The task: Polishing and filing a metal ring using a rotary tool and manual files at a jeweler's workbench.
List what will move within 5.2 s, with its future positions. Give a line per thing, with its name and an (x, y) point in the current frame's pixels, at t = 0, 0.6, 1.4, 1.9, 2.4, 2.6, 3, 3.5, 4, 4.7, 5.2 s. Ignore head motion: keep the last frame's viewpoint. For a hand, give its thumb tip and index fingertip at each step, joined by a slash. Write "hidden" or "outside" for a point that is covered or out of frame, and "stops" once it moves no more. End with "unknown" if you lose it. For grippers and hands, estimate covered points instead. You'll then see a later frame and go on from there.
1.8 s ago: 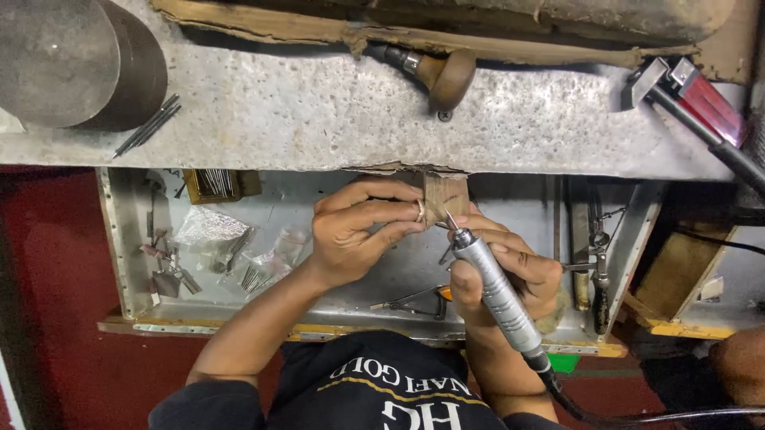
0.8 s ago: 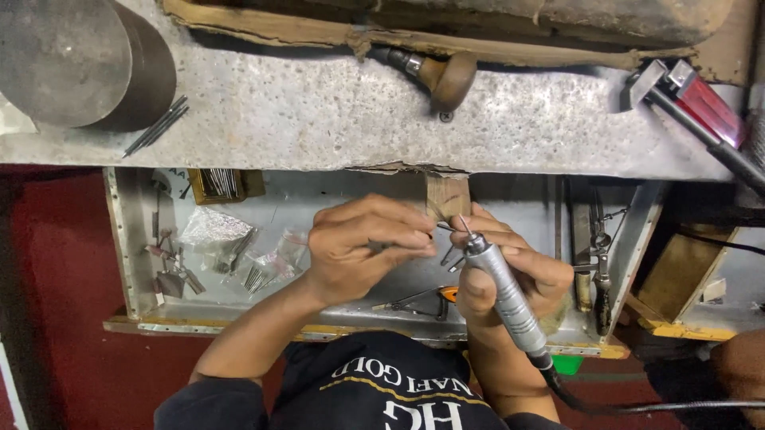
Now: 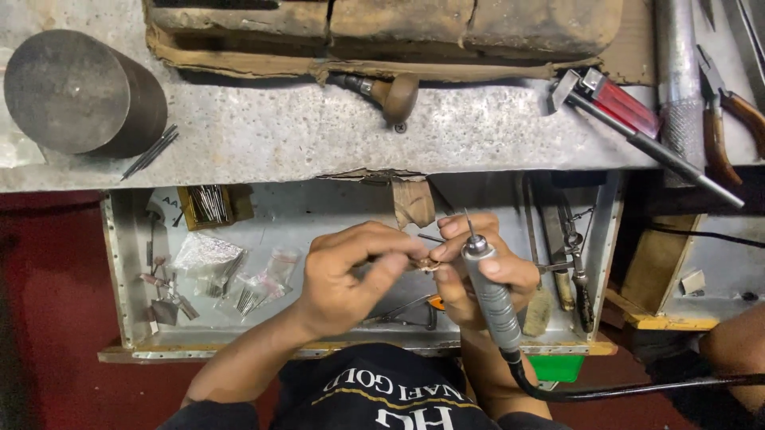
small gold ring: (424, 265) (433, 266) (429, 266) (428, 267) (427, 266) (428, 265) (412, 274) (402, 300) (361, 275) (384, 262) (396, 239)
silver rotary tool handpiece with black cable: (493, 295) (507, 292) (500, 289) (498, 287) (496, 286) (497, 285) (516, 303) (505, 219) (501, 193) stops
dark flat hand file: (442, 199) (442, 199) (442, 199) (442, 199) (442, 199) (442, 199) (442, 199) (442, 199) (442, 199) (451, 224) (459, 246)
left hand: (403, 250)/(423, 245) (427, 273)/(429, 263) (424, 276)/(424, 264) (426, 278)/(423, 263) (428, 279)/(421, 263) (429, 277)/(423, 262) (419, 288)/(406, 274) (416, 322)/(388, 292) (358, 270)/(358, 264) (387, 276)/(370, 255) (397, 252)/(395, 240)
right hand: (440, 268)/(484, 271) (441, 263)/(489, 262) (434, 265)/(482, 261) (433, 265)/(478, 261) (431, 267)/(476, 258) (433, 265)/(477, 258) (512, 302)/(505, 265) (495, 200)/(484, 211) (498, 198)/(498, 197) (463, 232)/(464, 222) (461, 258)/(454, 250)

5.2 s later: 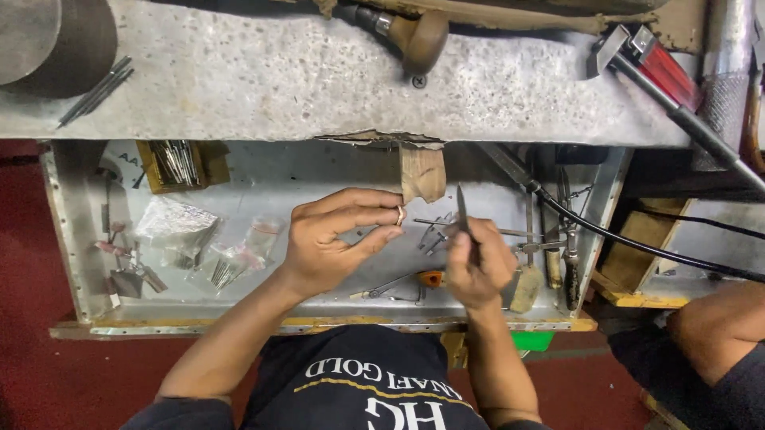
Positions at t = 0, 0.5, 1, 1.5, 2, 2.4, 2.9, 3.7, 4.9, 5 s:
small gold ring: (399, 215) (408, 213) (411, 210) stops
dark flat hand file: (465, 225) (419, 232) (411, 240) (412, 232) (414, 229) stops
left hand: (400, 229)/(399, 216) (406, 222)/(408, 209) (404, 218)/(403, 214) (404, 218)/(404, 215) (407, 216)/(406, 213) stops
right hand: (459, 236)/(452, 226) (421, 250)/(410, 235) (414, 254)/(404, 241) (415, 245)/(404, 234) (415, 242)/(405, 231) (420, 240)/(406, 231) (422, 247)/(412, 233) (431, 246)/(427, 234) (426, 244)/(421, 232) (425, 245)/(420, 232)

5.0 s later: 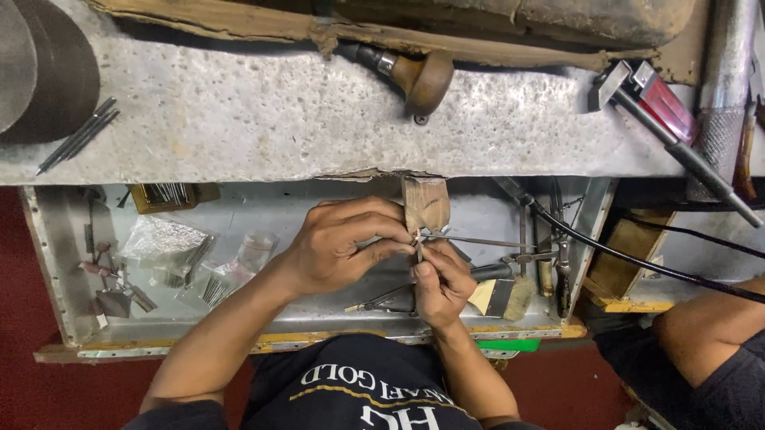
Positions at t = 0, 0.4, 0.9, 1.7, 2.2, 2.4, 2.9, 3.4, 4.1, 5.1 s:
small gold ring: (417, 238) (416, 237) (416, 237) (410, 291) (422, 310) (426, 308) (435, 313) (417, 245) stops
dark flat hand file: (418, 254) (429, 257) (420, 251) (480, 306) (479, 336) (482, 335) (493, 329) (426, 263) (410, 262) (419, 256)
left hand: (406, 239)/(410, 239) (407, 239)/(410, 240) (409, 239)/(411, 238) (403, 285)/(414, 281) (413, 292)/(428, 293) (410, 303)/(421, 293) (430, 326)/(436, 316) (415, 259)/(415, 245) (408, 244)/(399, 243) (406, 239)/(408, 238)
right hand: (422, 263)/(417, 249) (435, 265)/(431, 250) (424, 259)/(423, 244) (419, 302)/(427, 281) (415, 318)/(422, 309) (419, 314)/(426, 306) (441, 301)/(437, 293) (441, 272)/(423, 233) (419, 263)/(404, 249) (421, 258)/(416, 260)

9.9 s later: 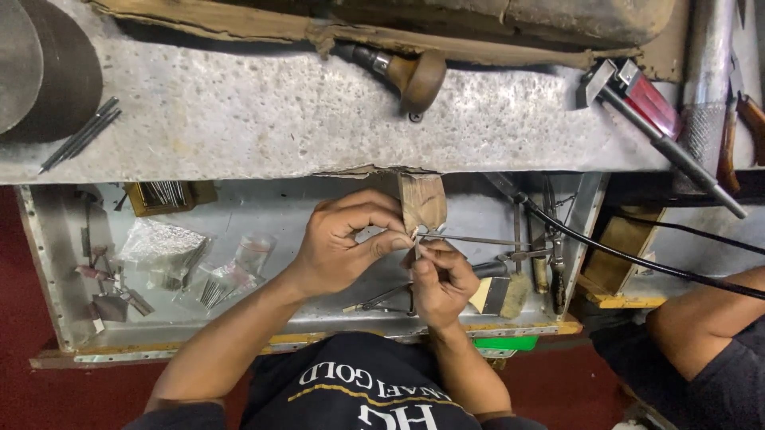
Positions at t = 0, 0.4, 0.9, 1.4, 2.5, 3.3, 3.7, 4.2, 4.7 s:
small gold ring: (415, 235) (414, 237) (416, 235) (411, 244) (417, 282) (423, 284) (419, 264) (410, 239) (412, 240)
dark flat hand file: (417, 253) (412, 253) (416, 251) (439, 262) (462, 296) (463, 293) (444, 277) (416, 259) (411, 258)
left hand: (408, 234)/(406, 234) (407, 236)/(406, 236) (408, 235)/(407, 234) (404, 251)/(408, 246) (408, 280)/(410, 240) (413, 280)/(413, 259) (417, 280)/(419, 269) (407, 247)/(405, 241) (409, 247)/(403, 240)
right hand: (418, 257)/(418, 254) (414, 260)/(406, 257) (419, 260)/(414, 256) (428, 273)/(436, 255) (408, 291)/(419, 264) (411, 289)/(422, 267) (408, 269)/(417, 246) (426, 266)/(410, 249) (417, 260)/(404, 259)

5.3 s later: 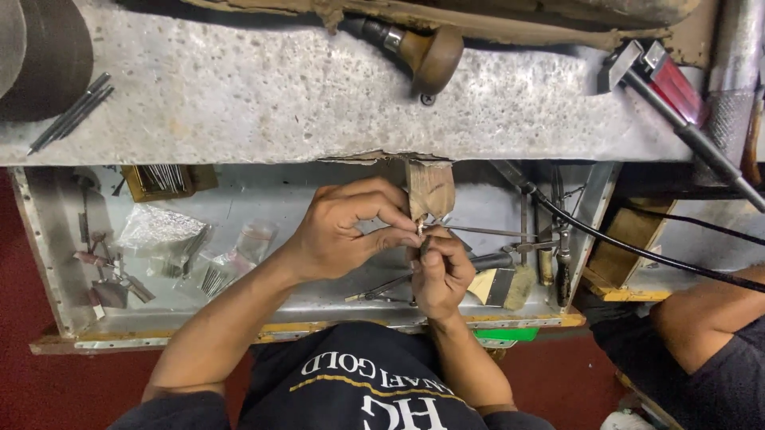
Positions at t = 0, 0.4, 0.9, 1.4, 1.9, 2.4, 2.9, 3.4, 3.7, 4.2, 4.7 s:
small gold ring: (421, 227) (420, 227) (418, 277) (434, 287) (438, 295) (439, 297) (441, 294) (414, 226) (411, 224) (416, 219) (419, 222)
dark flat hand file: (422, 247) (421, 248) (474, 288) (478, 306) (485, 297) (482, 293) (482, 292) (479, 254) (461, 276) (460, 257) (445, 255)
left hand: (418, 234)/(415, 228) (414, 235)/(413, 228) (409, 276)/(420, 274) (437, 295)/(429, 276) (432, 300)/(439, 289) (433, 309)/(436, 297) (439, 311)/(443, 299) (406, 232)/(411, 224) (400, 227)/(405, 228) (410, 229)/(401, 220) (413, 227)/(410, 228)
right hand: (433, 251)/(420, 252) (429, 253)/(418, 246) (422, 275)/(429, 267) (426, 288)/(432, 283) (439, 287)/(443, 283) (440, 285)/(440, 277) (446, 283)/(440, 275) (473, 259)/(471, 233) (450, 284)/(461, 259) (456, 274)/(463, 254) (444, 278)/(452, 265)

